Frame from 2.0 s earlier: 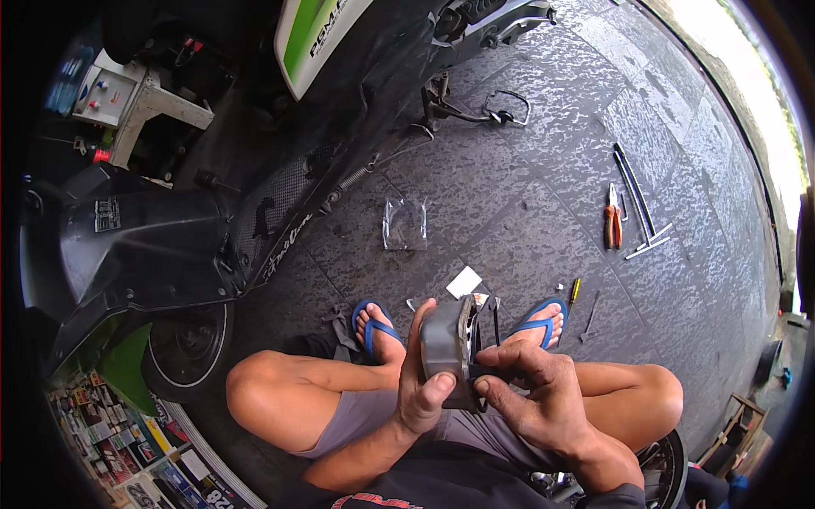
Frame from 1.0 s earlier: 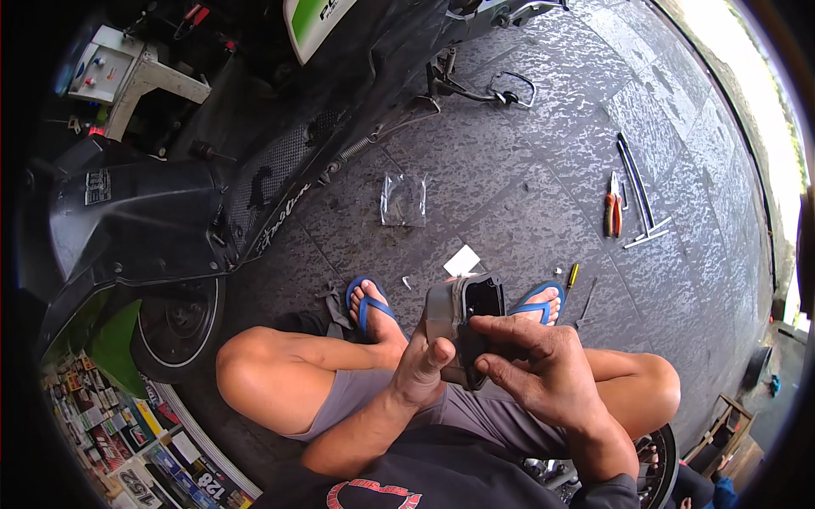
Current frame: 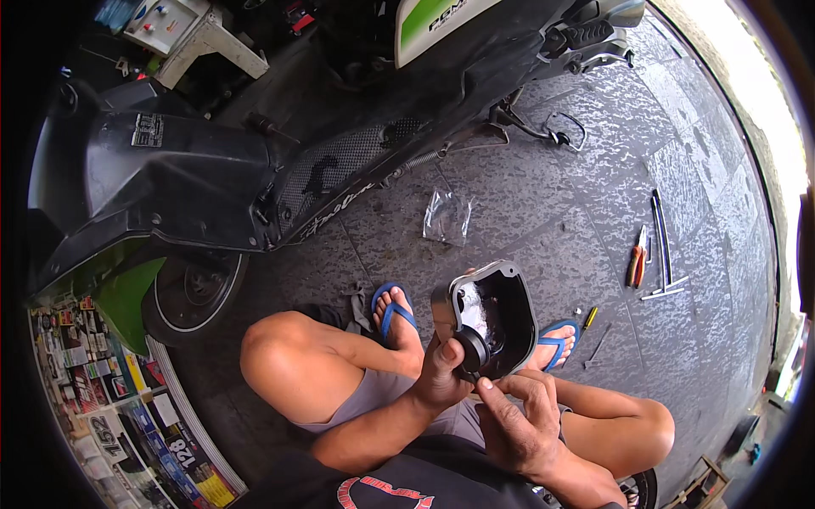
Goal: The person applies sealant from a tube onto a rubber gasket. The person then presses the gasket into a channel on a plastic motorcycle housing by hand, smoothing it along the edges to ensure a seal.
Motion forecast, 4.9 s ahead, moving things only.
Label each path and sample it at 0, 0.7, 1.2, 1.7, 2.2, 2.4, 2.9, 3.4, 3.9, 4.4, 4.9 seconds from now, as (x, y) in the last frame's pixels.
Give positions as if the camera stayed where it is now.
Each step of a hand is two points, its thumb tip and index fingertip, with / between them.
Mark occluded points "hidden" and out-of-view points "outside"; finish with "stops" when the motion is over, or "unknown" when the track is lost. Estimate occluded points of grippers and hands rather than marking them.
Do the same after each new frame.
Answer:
grey motorcycle housing cover: (485, 322) (511, 348) (509, 350) (512, 361) (502, 378) (518, 381) (516, 394) (516, 391) (515, 375) (504, 362) (502, 357)
black rubber gasket: (494, 323) (532, 360) (533, 361) (529, 373) (514, 384) (523, 382) (518, 396) (525, 395) (531, 384) (526, 363) (524, 357)
left hand: (455, 342)/(478, 280) (519, 399)/(509, 299) (518, 408)/(505, 304) (499, 398)/(528, 324) (490, 388)/(529, 337) (477, 374)/(537, 348) (467, 374)/(528, 362) (488, 401)/(531, 353) (508, 407)/(533, 337) (504, 349)/(535, 334) (505, 339)/(536, 328)
right hand: (490, 407)/(484, 380) (531, 383)/(527, 373) (528, 381)/(526, 383) (526, 377)/(539, 358) (532, 371)/(534, 348) (571, 350)/(578, 324) (550, 345)/(548, 342) (542, 353)/(547, 343) (542, 374)/(550, 336) (510, 428)/(551, 303) (498, 405)/(534, 300)

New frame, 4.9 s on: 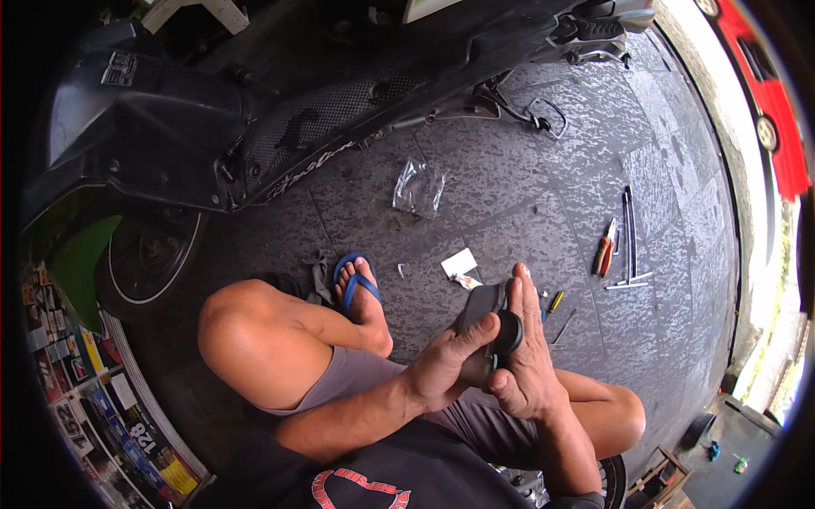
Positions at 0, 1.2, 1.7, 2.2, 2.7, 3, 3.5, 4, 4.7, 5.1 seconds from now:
grey motorcycle housing cover: (484, 333) (455, 303) (495, 335) (493, 327) (492, 331) (493, 335) (491, 335) (468, 332) (467, 318) (459, 286)
black rubber gasket: (507, 333) (436, 297) (479, 345) (480, 348) (482, 355) (482, 361) (478, 363) (452, 337) (457, 318) (454, 287)
left hand: (491, 314)/(514, 305) (361, 304)/(451, 249) (414, 321)/(438, 278) (430, 313)/(444, 283) (444, 325)/(447, 294) (447, 334)/(444, 303) (462, 344)/(442, 305) (403, 277)/(415, 290) (420, 270)/(445, 281) (432, 249)/(417, 259)
right hand: (485, 383)/(517, 276) (456, 387)/(501, 299) (524, 357)/(534, 306) (532, 350)/(530, 314) (532, 359)/(528, 327) (530, 369)/(527, 332) (507, 354)/(521, 331) (571, 328)/(500, 305) (491, 378)/(500, 302) (468, 322)/(478, 288)

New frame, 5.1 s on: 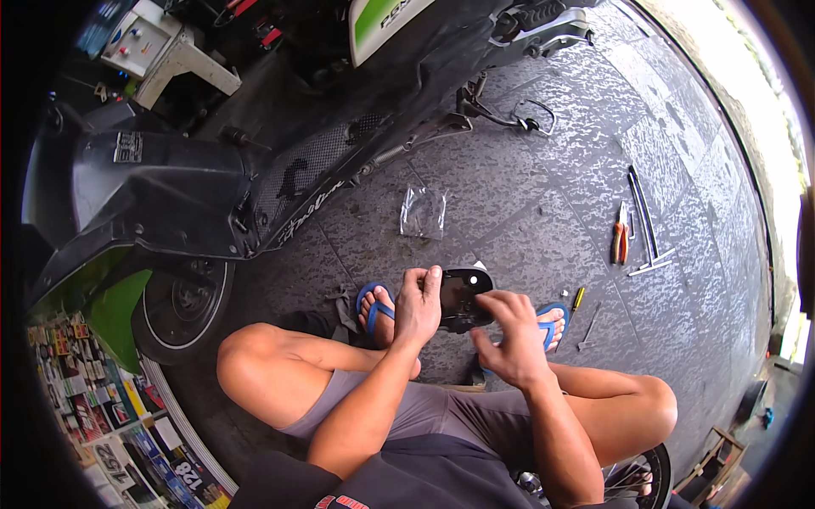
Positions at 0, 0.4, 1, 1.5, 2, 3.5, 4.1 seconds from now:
grey motorcycle housing cover: (463, 298) (459, 272) (440, 277) stops
black rubber gasket: (463, 299) (461, 271) (448, 276) (516, 279) (516, 291) (513, 297) (501, 297)
left hand: (437, 266)/(428, 278) (442, 248)/(435, 260) (401, 212)/(408, 222) (410, 211)/(480, 282) (396, 232)/(456, 295) (400, 272)/(414, 307) (387, 264)/(398, 302)
right hand: (479, 331)/(484, 297) (465, 300)/(461, 291) (470, 287)/(465, 277) (577, 270)/(554, 267) (602, 263)/(584, 277) (609, 267)/(602, 275) (603, 267)/(598, 275)

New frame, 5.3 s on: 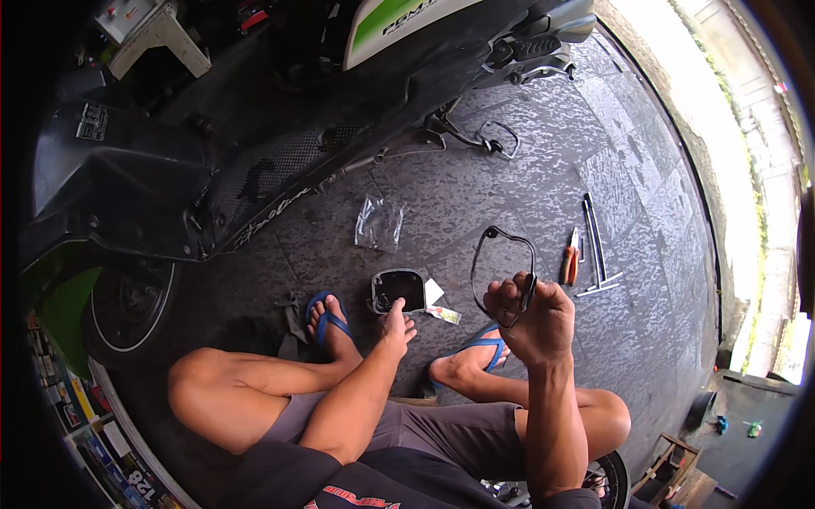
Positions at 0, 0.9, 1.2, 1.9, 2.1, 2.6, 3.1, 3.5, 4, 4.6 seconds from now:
grey motorcycle housing cover: (399, 291) (419, 310) (401, 335) (409, 336) (410, 336) (414, 328) (416, 330) (417, 331) (421, 333) (419, 320)
black rubber gasket: (503, 276) (551, 306) (552, 314) (559, 330) (563, 327) (535, 307) (447, 334) (443, 333) (448, 336) (432, 322)
left hand: (402, 299)/(400, 310) (366, 272)/(424, 266) (346, 289)/(430, 283) (342, 306)/(403, 266) (362, 329)/(404, 267) (371, 324)/(404, 268) (408, 328)/(400, 273) (411, 331)/(403, 277) (426, 333)/(409, 279) (391, 311)/(430, 285)
right hand: (542, 278)/(526, 282) (597, 319)/(579, 313) (599, 328)/(580, 329) (609, 334)/(591, 360) (611, 335)/(597, 363) (587, 330)/(562, 327) (448, 369)/(449, 347) (444, 372)/(449, 347) (448, 367)/(453, 346) (441, 387)/(435, 369)

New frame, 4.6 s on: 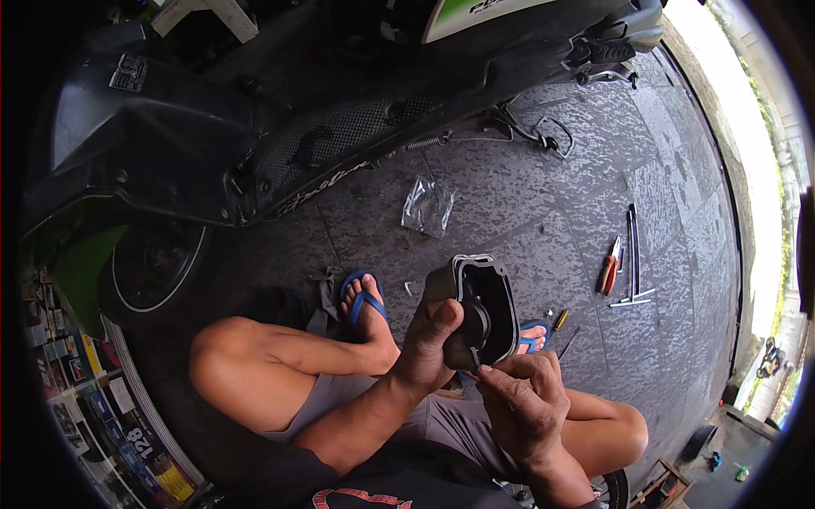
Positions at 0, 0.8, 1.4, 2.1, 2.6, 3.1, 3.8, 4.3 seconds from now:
grey motorcycle housing cover: (474, 313) (450, 310) (449, 322) (444, 322) (456, 337) (455, 337) (471, 350) (484, 361)
black rubber gasket: (488, 317) (463, 314) (462, 325) (457, 326) (468, 341) (469, 341) (486, 355) (501, 368)
left hand: (450, 301)/(485, 277) (425, 349)/(422, 248) (415, 404)/(411, 248) (419, 397)/(404, 255) (420, 414)/(427, 259) (422, 412)/(433, 260) (434, 400)/(462, 270) (444, 431)/(479, 279)
right hand: (486, 385)/(486, 367) (482, 393)/(483, 380) (519, 384)/(537, 337) (483, 385)/(522, 316) (530, 340)/(520, 323) (527, 347)/(528, 318) (490, 420)/(534, 303) (555, 329)/(541, 321)

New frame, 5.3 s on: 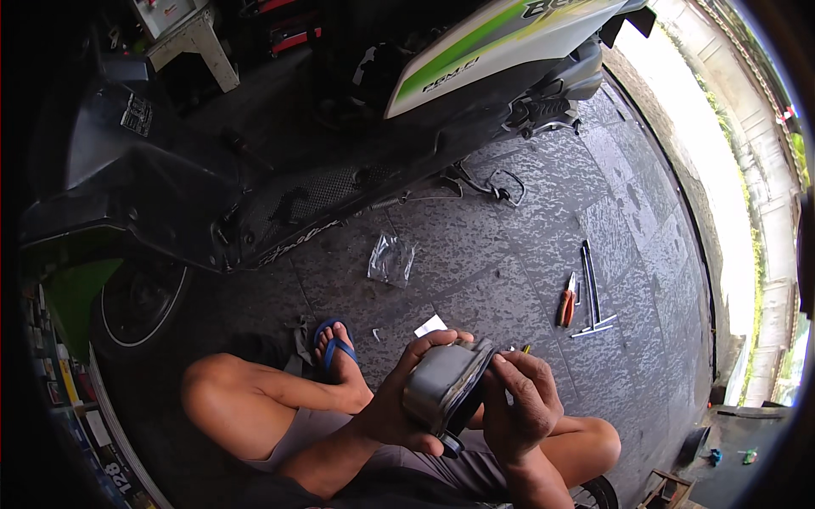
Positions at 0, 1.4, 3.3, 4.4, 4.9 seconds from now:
grey motorcycle housing cover: (447, 387) (452, 386) (462, 393) (433, 374) (441, 372)
black rubber gasket: (467, 396) (472, 399) (464, 394) (446, 371) (467, 371)
left hand: (436, 459)/(449, 330) (447, 444)/(462, 337) (420, 360)/(486, 347) (421, 338)/(464, 326) (441, 373)/(444, 320)
right hand: (485, 369)/(497, 357) (466, 404)/(490, 385) (542, 295)/(509, 282) unknown

